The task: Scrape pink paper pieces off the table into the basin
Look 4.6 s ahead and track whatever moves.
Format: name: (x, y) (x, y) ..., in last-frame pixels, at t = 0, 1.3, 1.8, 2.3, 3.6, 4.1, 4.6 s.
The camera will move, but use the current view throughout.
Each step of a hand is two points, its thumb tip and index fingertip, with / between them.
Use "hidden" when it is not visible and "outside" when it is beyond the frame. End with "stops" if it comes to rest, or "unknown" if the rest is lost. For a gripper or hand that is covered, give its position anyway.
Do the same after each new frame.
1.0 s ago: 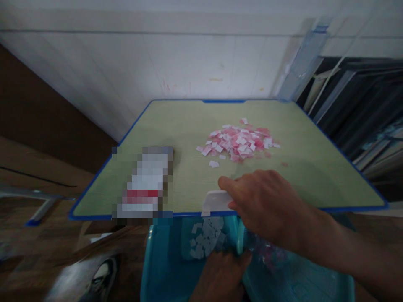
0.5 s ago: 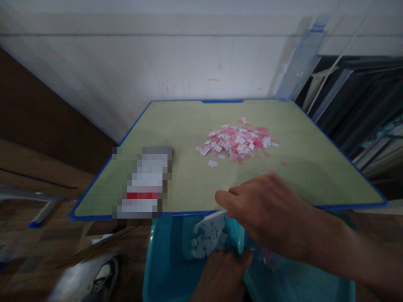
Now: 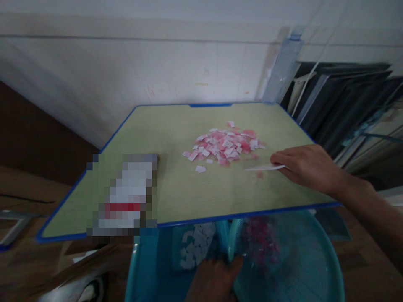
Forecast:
white plastic scraper: (268, 168) (268, 155) (268, 153) (269, 166) hidden (307, 161) (295, 175)
small clump of pink paper pieces: hidden (270, 184) (270, 184) (270, 184) hidden (289, 200) (289, 200)
right hand: (280, 164)/(277, 167) (280, 153)/(277, 156) (276, 153)/(275, 156) (285, 164)/(279, 167) unknown

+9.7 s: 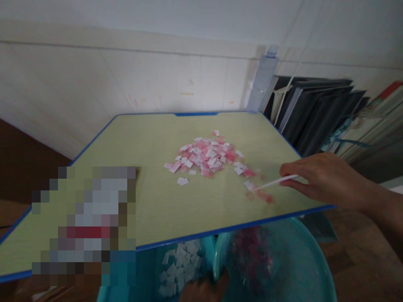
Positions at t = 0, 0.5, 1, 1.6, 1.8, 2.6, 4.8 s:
white plastic scraper: (277, 181) (278, 181) (250, 196) (253, 198) (239, 205) (192, 219) (282, 182)
small white paper piece: (249, 185) (243, 210) (231, 202) (231, 201) (220, 205) (175, 233) hidden
right hand: (283, 180)/(284, 183) (282, 182)/(285, 181) (264, 188)/(262, 193) (266, 188)/(265, 196) (252, 194)/(251, 201) (209, 201)/(211, 213) (295, 175)/(292, 177)

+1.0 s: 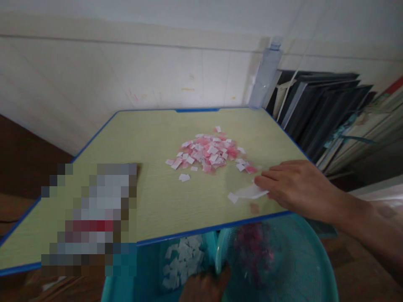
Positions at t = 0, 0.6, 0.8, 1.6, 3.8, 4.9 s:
white plastic scraper: (252, 192) (256, 194) (242, 201) (195, 214) (285, 178) (203, 208)
small white paper piece: (233, 198) (233, 197) (222, 200) (178, 228) hidden hidden
small white paper piece: (255, 184) (255, 184) (255, 184) (255, 184) (255, 184) (190, 212)
left hand: (209, 296)/(228, 268) outside/(229, 268) outside/(229, 269) outside/(234, 277) outside/(224, 268) (214, 301)/(228, 272)
right hand: (266, 185)/(265, 189) (269, 184)/(268, 192) (255, 190)/(253, 197) (212, 197)/(214, 208) (298, 171)/(295, 173) (219, 194)/(220, 203)

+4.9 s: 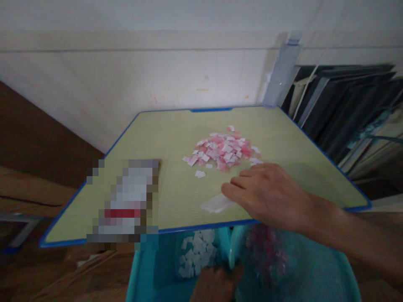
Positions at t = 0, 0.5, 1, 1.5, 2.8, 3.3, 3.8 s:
white plastic scraper: (219, 203) (224, 194) (226, 202) (206, 210) (303, 159) (327, 155) (312, 175)
small white paper piece: (206, 206) (214, 210) (210, 216) (194, 231) hidden hidden hidden
left hand: (226, 295)/(239, 268) (232, 288)/(241, 273) (230, 291)/(243, 274) (232, 291)/(243, 278) unknown
right hand: (234, 190)/(235, 199) (240, 186)/(238, 192) (241, 197)/(240, 204) (223, 205)/(223, 214) (312, 157)/(312, 156) (324, 154)/(325, 146) (306, 172)/(305, 169)

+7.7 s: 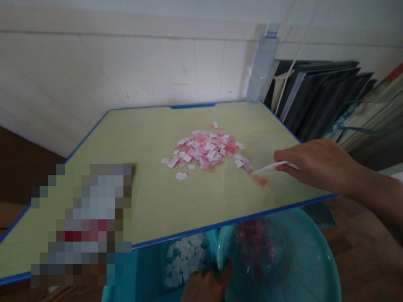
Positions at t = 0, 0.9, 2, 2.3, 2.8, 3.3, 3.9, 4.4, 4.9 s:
white plastic scraper: (275, 166) (261, 177) (282, 175) (300, 153) (291, 163) (272, 144) (278, 150) (273, 166) (267, 163)
small clump of pink paper pieces: (259, 180) (272, 193) stops
right hand: (280, 162)/(280, 165) (272, 169)/(268, 177) (287, 172)/(285, 174) (300, 151)/(297, 146) (288, 160)/(286, 157) (269, 146)/(268, 139) (276, 151)/(275, 146) (276, 165)/(273, 163) (268, 164)/(260, 157)

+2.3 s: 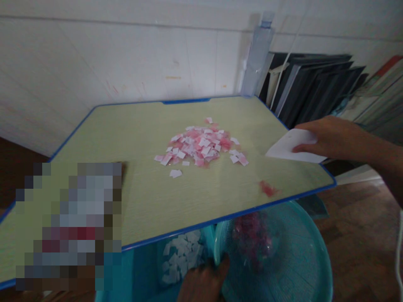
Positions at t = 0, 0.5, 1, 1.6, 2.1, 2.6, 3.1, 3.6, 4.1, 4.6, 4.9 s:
white plastic scraper: (295, 147) (286, 158) (267, 139) (273, 145) (268, 161) (262, 158) (262, 172) (263, 181) (262, 191) (271, 209) (287, 189)
small clump of pink paper pieces: (268, 189) (268, 189) (268, 189) (268, 189) (268, 189) (268, 189) (268, 193) (271, 197) (277, 202) hidden hidden
right hand: (294, 145)/(292, 141) (283, 154)/(281, 152) (264, 141)/(263, 134) (271, 145)/(270, 141) (271, 160)/(268, 158) (263, 159)/(255, 152) (260, 174)/(251, 167) (262, 183)/(252, 174) (271, 192)/(263, 184) (283, 204)/(285, 210) (293, 187)/(296, 190)

